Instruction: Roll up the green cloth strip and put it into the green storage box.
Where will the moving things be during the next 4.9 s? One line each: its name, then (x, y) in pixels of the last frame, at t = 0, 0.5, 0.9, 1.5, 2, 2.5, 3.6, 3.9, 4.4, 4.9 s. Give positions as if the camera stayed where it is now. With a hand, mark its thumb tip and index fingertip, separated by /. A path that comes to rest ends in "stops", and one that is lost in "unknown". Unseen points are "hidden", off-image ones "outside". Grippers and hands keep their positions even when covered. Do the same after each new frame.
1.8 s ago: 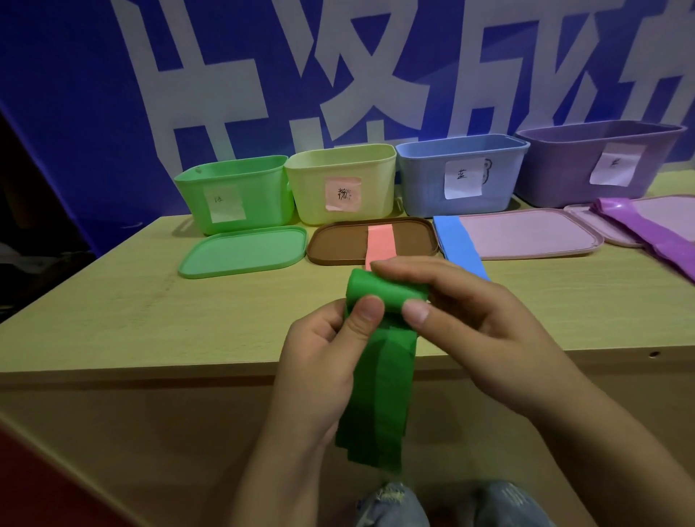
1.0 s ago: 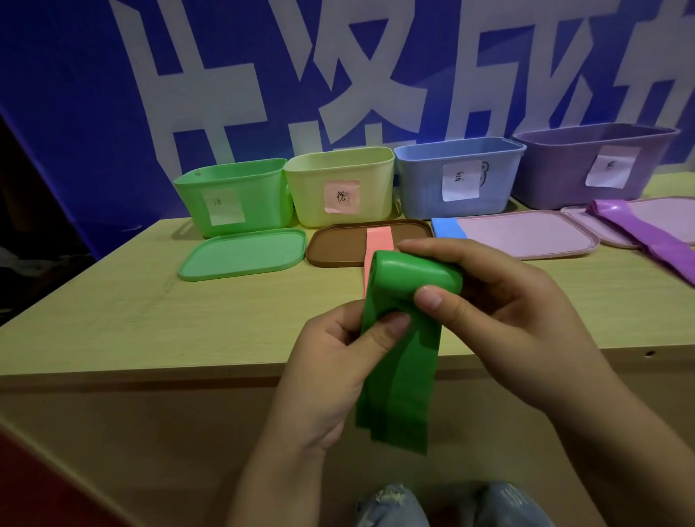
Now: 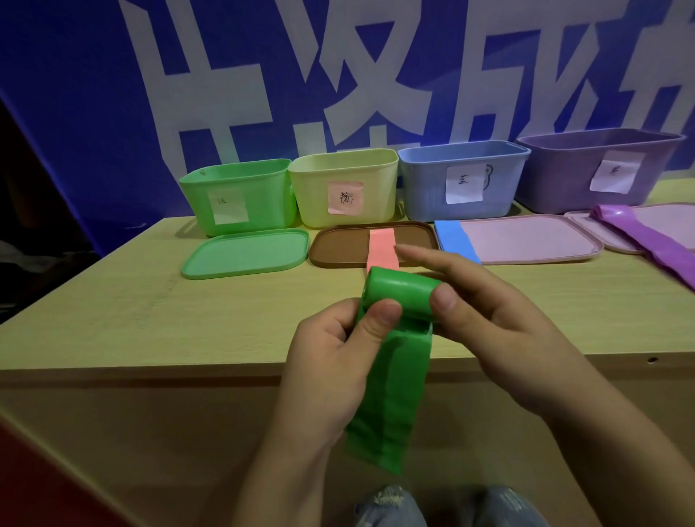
green cloth strip: (397, 342) (407, 348) (420, 329) (409, 344) (406, 334) (421, 295) (421, 302) (418, 303) (424, 330) (434, 326)
left hand: (400, 306)/(413, 305) (413, 335)/(416, 304) (417, 333)/(426, 313) (408, 319)/(418, 314) (407, 303)/(416, 305) (394, 311)/(388, 305) (389, 288)/(388, 312) (392, 297)/(398, 274) (408, 336)/(412, 327) (419, 328)/(431, 312)
right hand: (426, 297)/(393, 258) (411, 313)/(391, 277) (430, 294)/(415, 249) (412, 315)/(398, 266) (413, 295)/(397, 273) (437, 265)/(427, 247) (447, 272)/(436, 247) (462, 268)/(435, 247) (457, 283)/(436, 257) (452, 295)/(428, 267)

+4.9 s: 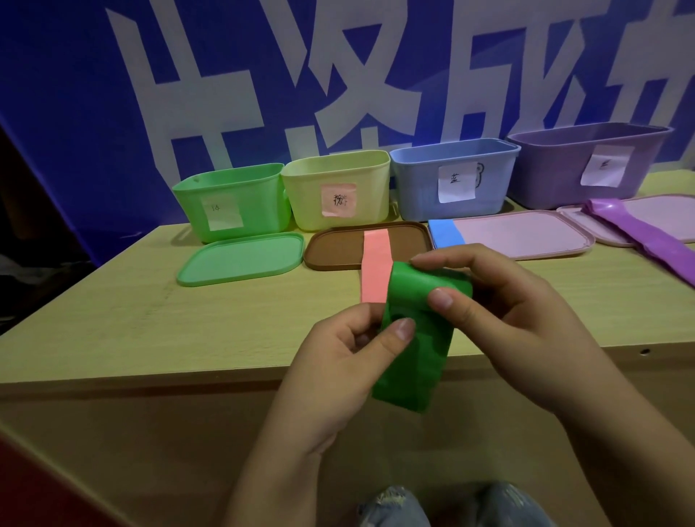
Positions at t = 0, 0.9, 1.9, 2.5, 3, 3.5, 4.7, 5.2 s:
green cloth strip: (422, 326) (415, 351) (405, 329) (411, 328) (395, 327) (397, 328) (392, 328) (397, 316)
left hand: (409, 329)/(421, 312) (412, 337)/(428, 324) (407, 342)/(413, 312) (413, 349)/(423, 330) (400, 322)/(408, 322) (396, 345)/(406, 329) (391, 333)/(400, 323) (394, 338)/(394, 321)
right hand: (438, 295)/(414, 268) (422, 301)/(415, 261) (417, 310)/(399, 277) (424, 306)/(411, 267) (384, 327)/(388, 277) (413, 312)/(393, 277) (400, 353)/(387, 289) (431, 319)/(398, 287)

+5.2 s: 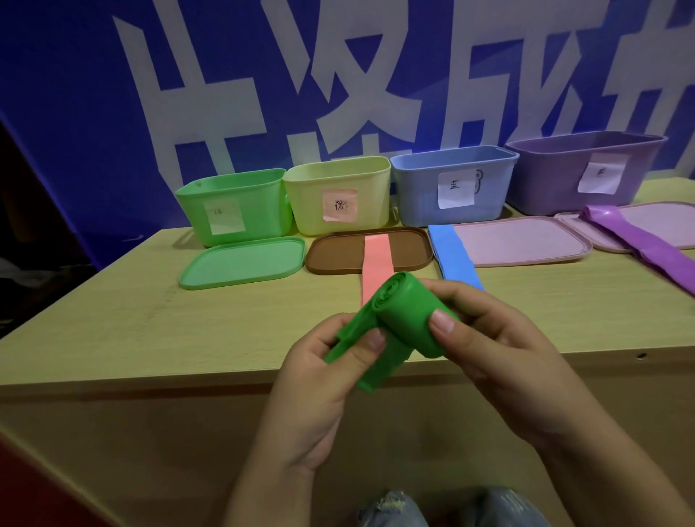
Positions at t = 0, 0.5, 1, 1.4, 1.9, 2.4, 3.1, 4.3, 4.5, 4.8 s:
green cloth strip: (400, 318) (401, 312) (395, 320) (398, 310) (391, 310) (398, 326) (384, 328) (299, 143) (274, 153) (245, 158)
left hand: (396, 340)/(397, 323) (388, 334)/(396, 316) (405, 333)/(410, 301) (399, 328)/(394, 297) (438, 325)/(411, 294) (398, 368)/(400, 302) (392, 346)/(400, 321) (288, 121)/(298, 105) (264, 125)/(272, 114) (241, 142)/(246, 135)
right hand: (432, 321)/(400, 290) (420, 321)/(410, 273) (409, 349)/(401, 291) (408, 337)/(405, 277) (402, 342)/(401, 296) (419, 316)/(402, 287) (395, 341)/(389, 308) (304, 123)/(302, 116) (276, 134)/(282, 135) (262, 149)/(274, 148)

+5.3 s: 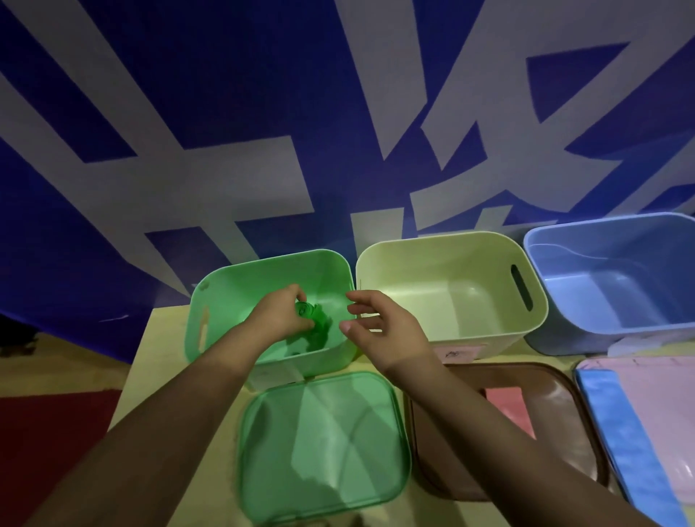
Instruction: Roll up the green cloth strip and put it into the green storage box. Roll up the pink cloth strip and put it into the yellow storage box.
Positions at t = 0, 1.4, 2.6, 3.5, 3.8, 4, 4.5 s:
green cloth strip: (311, 321) (348, 365) hidden hidden hidden hidden hidden
pink cloth strip: (510, 411) (510, 411) outside outside outside outside outside
left hand: (314, 323)/(302, 299) outside/(506, 498) outside unknown
right hand: (342, 321)/(345, 292) (564, 476)/(557, 440) outside unknown

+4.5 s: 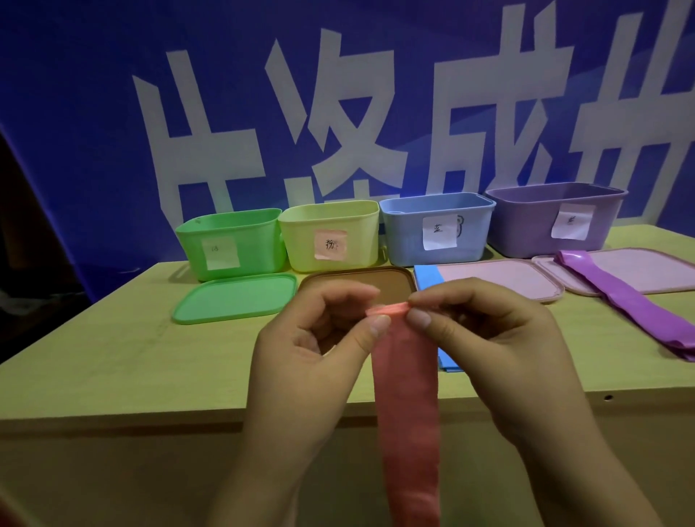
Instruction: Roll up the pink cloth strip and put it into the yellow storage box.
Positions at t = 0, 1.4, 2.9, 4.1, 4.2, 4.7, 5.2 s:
pink cloth strip: (406, 404) (403, 430) (396, 403) (408, 392) (407, 392) (414, 380) (412, 382)
left hand: (396, 319)/(387, 296) (390, 341)/(413, 349) (386, 332)/(407, 331) (399, 321)/(419, 323) (401, 322)/(419, 318) (408, 321)/(419, 334) (411, 322)/(419, 337)
right hand: (416, 324)/(407, 289) (415, 341)/(394, 339) (389, 324)/(386, 318) (408, 322)/(390, 314) (407, 325)/(393, 311) (412, 316)/(403, 297) (411, 320)/(404, 302)

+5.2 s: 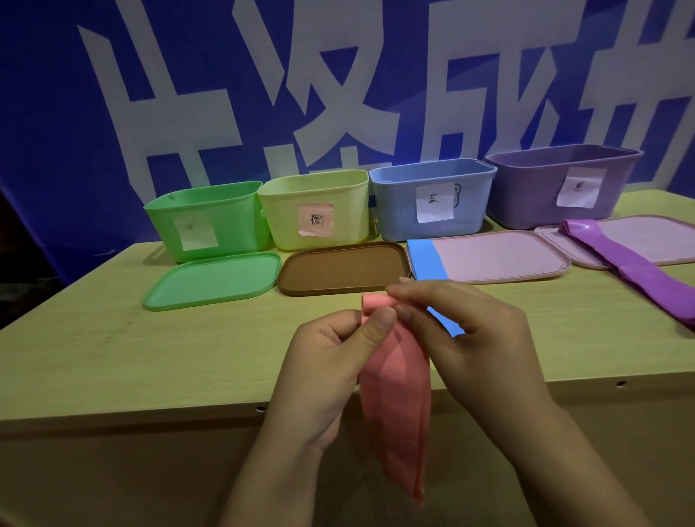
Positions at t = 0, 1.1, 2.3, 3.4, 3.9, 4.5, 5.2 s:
pink cloth strip: (396, 389) (393, 397) (394, 391) (402, 403) (408, 370) (410, 371) (395, 368)
left hand: (397, 312)/(409, 327) (400, 334)/(409, 305) (400, 308)/(417, 335) (397, 322)/(447, 303) (402, 328)/(419, 324) (415, 327)/(424, 313) (396, 312)/(408, 295)
right hand: (399, 307)/(390, 286) (404, 314)/(386, 293) (402, 318)/(384, 296) (429, 312)/(393, 301) (430, 301)/(405, 284) (408, 305)/(398, 281) (411, 294)/(384, 276)

